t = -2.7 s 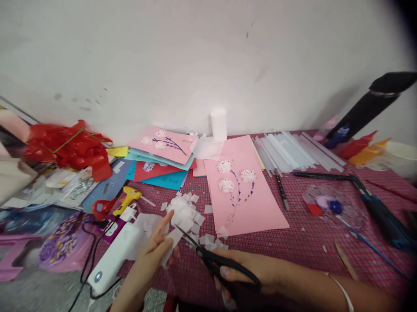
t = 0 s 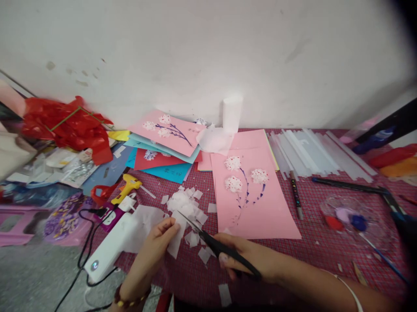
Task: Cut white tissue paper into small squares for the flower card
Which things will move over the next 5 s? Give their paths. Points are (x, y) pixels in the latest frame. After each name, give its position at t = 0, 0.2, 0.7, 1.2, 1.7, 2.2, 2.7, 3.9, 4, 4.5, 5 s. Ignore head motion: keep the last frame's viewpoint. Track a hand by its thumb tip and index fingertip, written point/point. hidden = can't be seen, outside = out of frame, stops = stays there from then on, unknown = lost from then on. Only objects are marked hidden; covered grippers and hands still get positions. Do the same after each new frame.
black-handled scissors: (214, 244) (214, 245) (212, 238) (227, 225) (221, 241) (218, 242) (220, 232) (212, 236) (214, 228) (212, 235) (209, 235)
white tissue paper strip: hidden (176, 236) (170, 221) (163, 228) (179, 221) (182, 223) (172, 222) (181, 220) (183, 217) (172, 214) (180, 218)
right hand: (215, 262)/(207, 252) (216, 263)/(209, 255) (235, 236)/(210, 254) (247, 232)/(229, 245) (221, 264)/(212, 246) (222, 264)/(211, 243) (222, 250)/(212, 238) (225, 241)/(211, 251) (231, 226)/(212, 241) (225, 244)/(216, 254) (220, 246)/(215, 253)

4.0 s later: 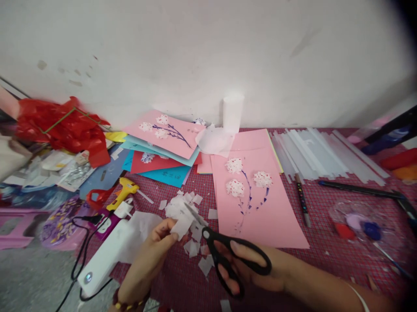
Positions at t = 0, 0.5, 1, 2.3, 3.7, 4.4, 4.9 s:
black-handled scissors: (214, 241) (212, 249) (209, 248) (218, 254) (237, 271) (216, 252) (213, 281)
white tissue paper strip: (181, 227) (169, 223) (177, 229) (171, 220) hidden hidden hidden
white tissue paper strip: (225, 306) (225, 306) (225, 306) (225, 306) outside (166, 250) (156, 255)
left hand: (180, 234)/(177, 237) (170, 227)/(168, 229) (178, 234)/(176, 236) (175, 226)/(173, 221) outside (157, 262)/(155, 244) (150, 248)/(141, 262)
right hand: (234, 240)/(213, 255) (227, 261)/(217, 268) (221, 264)/(215, 268) (225, 273)/(215, 264) (255, 283)/(237, 286) (230, 264)/(225, 278) (232, 309)/(219, 302)

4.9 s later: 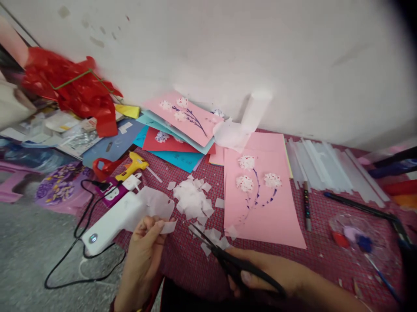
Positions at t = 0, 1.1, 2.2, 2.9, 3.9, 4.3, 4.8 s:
black-handled scissors: (223, 259) (234, 257) (236, 255) (234, 252) (227, 245) (229, 242) (232, 243)
white tissue paper strip: (166, 228) (195, 231) hidden (208, 230) (195, 223) (190, 234) (184, 219)
left hand: (163, 220)/(152, 232) (198, 234)/(200, 237) unknown
right hand: (246, 283)/(224, 278) (254, 302)/(226, 253) (252, 294)/(228, 257) (244, 278)/(225, 258) (238, 275)/(220, 243) (234, 264)/(221, 245) (241, 271)/(223, 241)

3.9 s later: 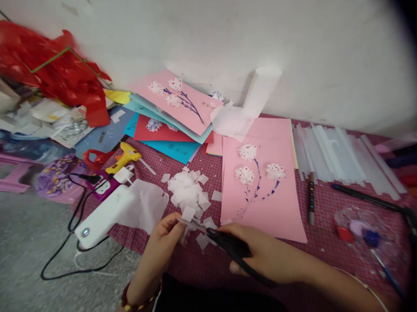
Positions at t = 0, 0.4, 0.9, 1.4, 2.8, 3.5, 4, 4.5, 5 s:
black-handled scissors: (222, 241) (223, 238) (226, 240) (222, 237) (218, 224) (217, 238) (223, 257) (236, 231) (249, 247)
white tissue paper strip: (186, 220) (181, 232) (177, 217) (184, 225) (176, 202) hidden hidden hidden hidden
white tissue paper sheet: (143, 205) (143, 205) (143, 205) (143, 205) (143, 205) (145, 203) (142, 145) (232, 121) (228, 122)
left hand: (187, 221)/(187, 230) (188, 225)/(186, 232) (181, 215)/(182, 223) (191, 222)/(191, 227) (178, 203)/(184, 203) (150, 228)/(160, 223) (147, 133)/(142, 140) (262, 86)/(255, 85) (202, 164)/(223, 181)
right hand: (232, 274)/(214, 239) (229, 261)/(216, 240) (235, 270)/(218, 236) (230, 264)/(215, 234) (240, 243)/(225, 245) (234, 241)/(217, 249) (242, 263)/(220, 273) (254, 236)/(235, 230) (282, 250)/(232, 252)

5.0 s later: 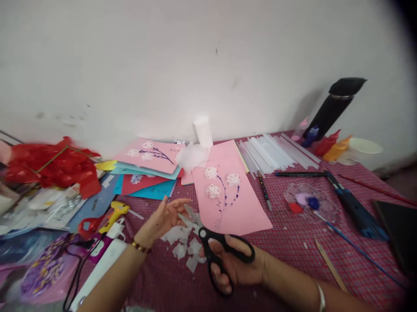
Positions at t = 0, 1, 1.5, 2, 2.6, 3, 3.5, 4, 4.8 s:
black-handled scissors: (209, 241) (283, 297) (289, 271) stops
pile of small white tissue squares: (179, 232) (179, 232) (179, 232) (178, 225) (178, 232) (168, 226) (178, 231) (176, 230) (172, 227)
left hand: (169, 194)/(191, 201) (178, 268)/(192, 255) (201, 245)/(210, 234) (185, 234)/(189, 232) (173, 234)/(179, 234) (203, 235)/(207, 233) (182, 219)/(185, 217) (180, 226)/(183, 225) (176, 259)/(184, 251)
right hand: (229, 233)/(204, 253) outside/(292, 291) (317, 309)/(299, 274) outside outside/(282, 300) outside/(282, 296) unknown

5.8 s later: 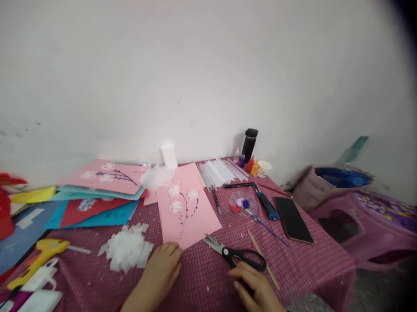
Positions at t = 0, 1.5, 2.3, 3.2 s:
black-handled scissors: (230, 255) (243, 258) stops
right hand: (238, 280)/(227, 275) (241, 255)/(236, 245) (226, 259)/(218, 248) (221, 266)/(213, 255)

